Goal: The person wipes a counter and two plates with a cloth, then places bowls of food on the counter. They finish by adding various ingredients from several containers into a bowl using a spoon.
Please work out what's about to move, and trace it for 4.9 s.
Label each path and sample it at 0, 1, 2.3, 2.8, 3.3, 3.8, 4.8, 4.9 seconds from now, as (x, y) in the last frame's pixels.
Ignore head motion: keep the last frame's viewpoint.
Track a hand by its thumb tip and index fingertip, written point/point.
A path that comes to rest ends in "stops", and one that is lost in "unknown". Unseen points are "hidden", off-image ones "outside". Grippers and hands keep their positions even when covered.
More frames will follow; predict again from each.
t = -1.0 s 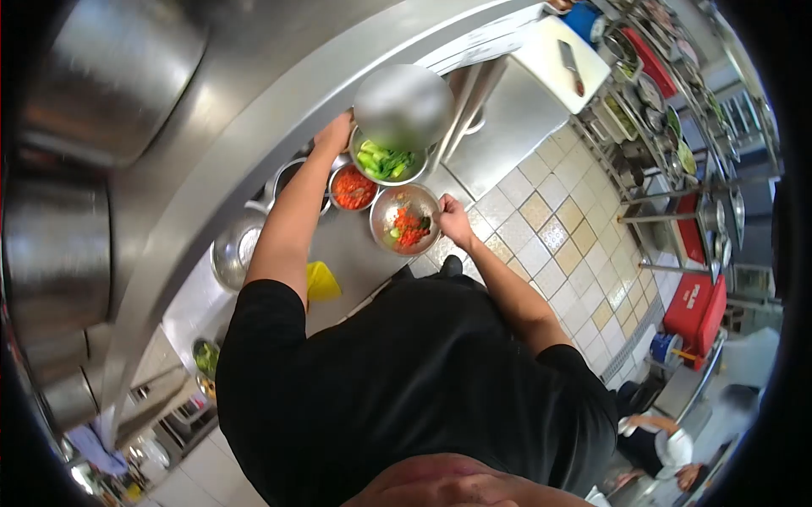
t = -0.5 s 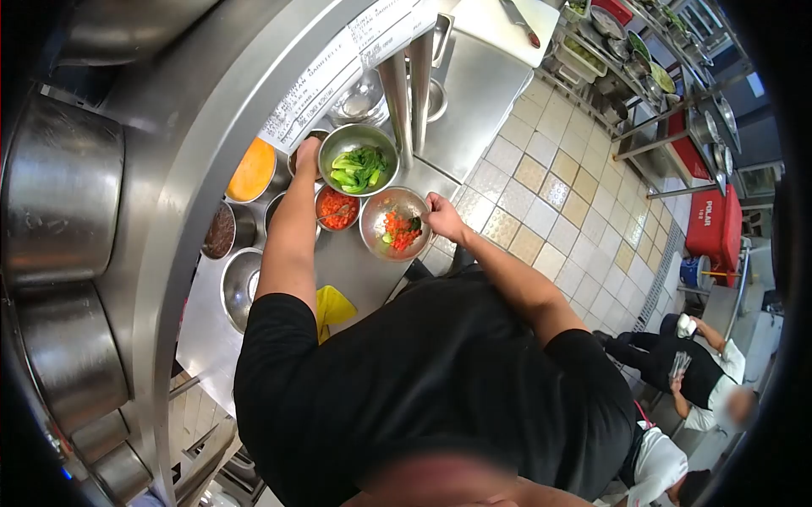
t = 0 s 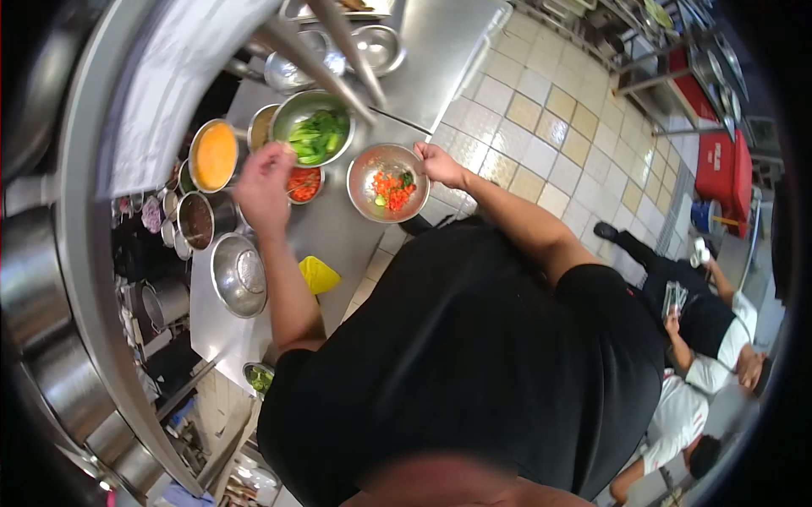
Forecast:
steel mixing bowl with chopped vegetables: (387, 183) (617, 57) (657, 19) (655, 17) (679, 21) (693, 4) hidden hidden
handful of chopped green herbs: hidden hidden hidden hidden (688, 22) (693, 6) hidden hidden
left hand: (292, 155)/(289, 147) (600, 27)/(597, 25) outside outside (685, 16)/(689, 19) unknown
right hand: (415, 170)/(421, 163) (630, 72)/(632, 71) (658, 28)/(660, 33) (657, 25)/(659, 30) (684, 31)/(686, 34) (701, 17)/(704, 20) unknown

